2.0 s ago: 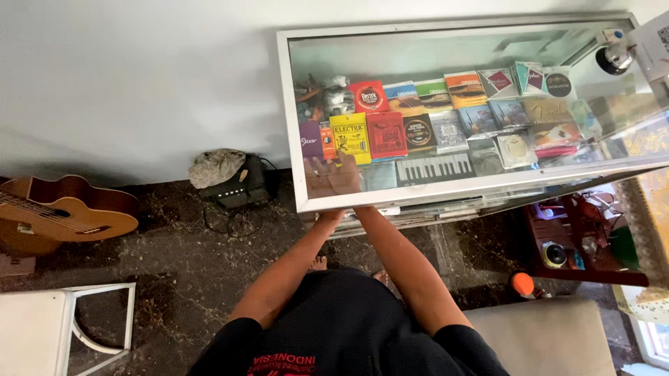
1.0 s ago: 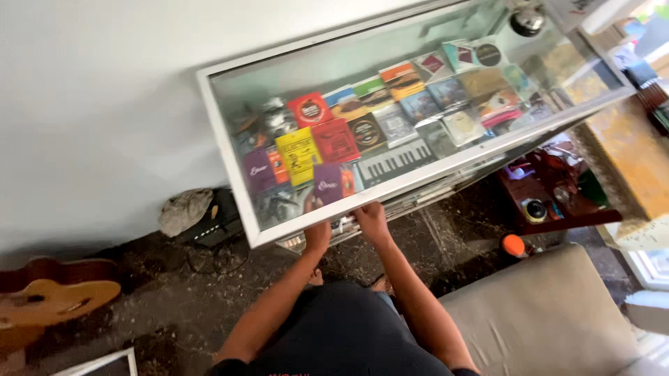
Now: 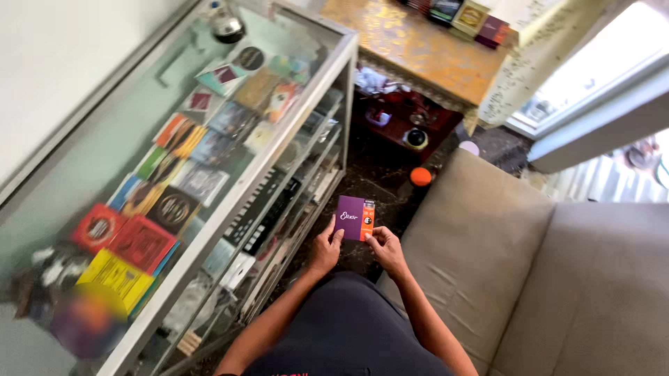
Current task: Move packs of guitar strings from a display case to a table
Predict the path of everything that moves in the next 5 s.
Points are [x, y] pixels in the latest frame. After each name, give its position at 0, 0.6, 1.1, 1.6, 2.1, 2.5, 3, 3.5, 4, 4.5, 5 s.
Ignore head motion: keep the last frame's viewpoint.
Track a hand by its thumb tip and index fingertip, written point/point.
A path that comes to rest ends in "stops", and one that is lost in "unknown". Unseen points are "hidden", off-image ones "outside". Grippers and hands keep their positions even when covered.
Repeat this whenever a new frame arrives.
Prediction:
purple Elixir string pack: [355, 218] [402, 184] [427, 110] [459, 85] [492, 44] [493, 27] stops
left hand: [342, 230]/[335, 216] [386, 191]/[383, 180] [412, 119]/[410, 106] [438, 92]/[436, 86] [471, 47]/[471, 51] [471, 44]/[468, 49] [484, 33]/[483, 40] [450, 58]/[453, 66] [394, 125]/[394, 133] [369, 157]/[372, 160] [347, 226]/[349, 226]
right hand: [365, 233]/[366, 233] [403, 206]/[405, 204] [429, 135]/[431, 135] [457, 111]/[459, 111] [494, 59]/[501, 58] [499, 40]/[504, 38] [495, 40]/[504, 40] [479, 75]/[485, 75] [434, 118]/[433, 115] [407, 161]/[406, 157] [385, 229]/[383, 224]

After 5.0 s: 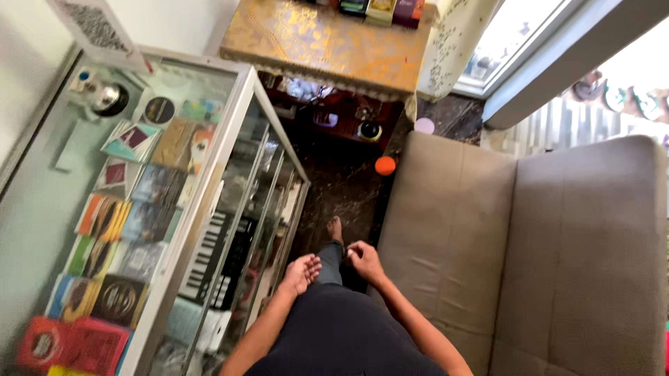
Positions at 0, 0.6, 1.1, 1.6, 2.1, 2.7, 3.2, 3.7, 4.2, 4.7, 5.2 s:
purple Elixir string pack: hidden outside outside outside outside outside outside [241, 298] [325, 222] [367, 156] [372, 89]
left hand: [312, 256]/[315, 254] [269, 315]/[270, 309] outside outside outside outside outside [235, 318]/[221, 302] [311, 239]/[302, 221] [352, 171]/[346, 152] [355, 104]/[352, 91]
right hand: [349, 251]/[346, 247] [314, 303]/[311, 300] outside outside outside outside outside [269, 303]/[267, 290] [343, 234]/[346, 217] [375, 174]/[384, 162] [375, 109]/[388, 98]

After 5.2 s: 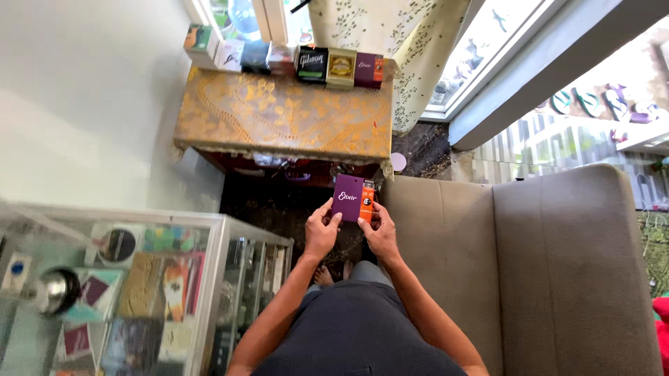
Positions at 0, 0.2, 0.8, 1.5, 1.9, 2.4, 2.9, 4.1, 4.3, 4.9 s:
purple Elixir string pack: [353, 198] [354, 186] [367, 103] [368, 70] [367, 69] [372, 66] stops
left hand: [338, 216]/[331, 200] [340, 201]/[334, 186] [354, 113]/[351, 108] [357, 84]/[352, 97] [359, 79]/[348, 96] [343, 145]/[347, 149] [326, 230]/[327, 229] outside outside outside
right hand: [360, 218]/[370, 202] [361, 205]/[372, 189] [373, 114]/[383, 102] [377, 77]/[384, 67] [374, 79]/[382, 69] [380, 120]/[388, 114] [340, 209]/[338, 201] outside outside outside

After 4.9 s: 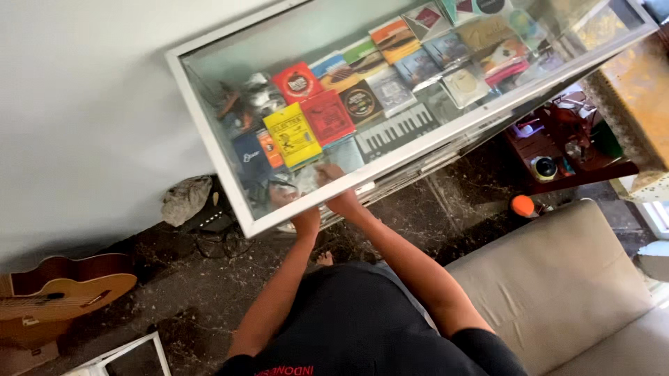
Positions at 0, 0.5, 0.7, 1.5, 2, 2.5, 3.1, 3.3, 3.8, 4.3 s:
navy Elixir string pack: [257, 154] [257, 154] [256, 151] [308, 173] [400, 206] [476, 209] [542, 207] [565, 197] [659, 153] outside
left hand: [302, 193]/[272, 186] [290, 181]/[259, 175] [291, 179]/[265, 172] [310, 205]/[295, 199] [380, 215]/[376, 204] [458, 223]/[449, 205] [520, 216]/[518, 198] [544, 203]/[543, 186] [641, 152]/[643, 137] outside
right hand: [320, 185]/[317, 164] [269, 167]/[274, 156] [278, 160]/[282, 152] [336, 186]/[332, 185] [412, 226]/[417, 217] [486, 231]/[491, 222] [549, 226]/[551, 222] [566, 216]/[570, 212] [649, 174]/[660, 171] outside

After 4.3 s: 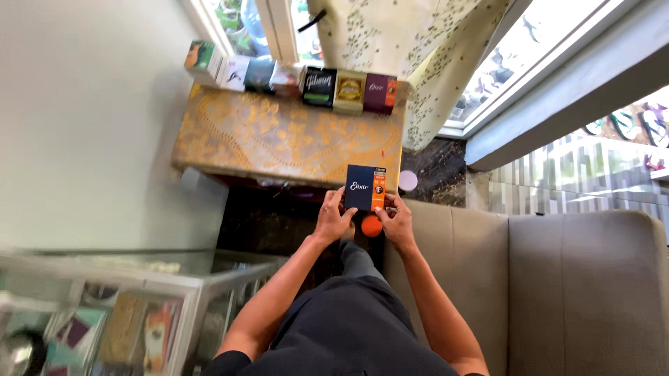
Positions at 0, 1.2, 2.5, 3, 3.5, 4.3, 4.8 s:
navy Elixir string pack: [365, 188] [378, 87] stops
left hand: [355, 211]/[344, 189] [365, 104]/[361, 88] [304, 299]/[305, 292] [297, 335]/[298, 327] outside outside outside
right hand: [377, 207]/[383, 195] [386, 104]/[393, 96] [323, 285]/[319, 281] [319, 333]/[314, 328] outside outside outside

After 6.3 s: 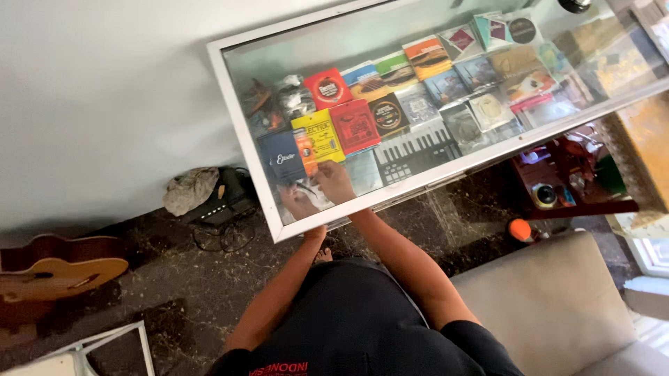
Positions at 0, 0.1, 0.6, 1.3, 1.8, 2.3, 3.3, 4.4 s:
navy Elixir string pack: [290, 156] [305, 160] [372, 176] [460, 207] [553, 221] [601, 217] outside outside
left hand: [301, 191]/[287, 183] [298, 187]/[282, 183] [354, 200]/[353, 183] [435, 211]/[431, 195] [526, 224]/[527, 208] [573, 215]/[579, 203] outside outside
right hand: [315, 171]/[315, 168] [328, 175]/[327, 171] [387, 196]/[387, 192] [465, 225]/[465, 220] [546, 240]/[546, 236] [590, 235]/[596, 231] outside outside

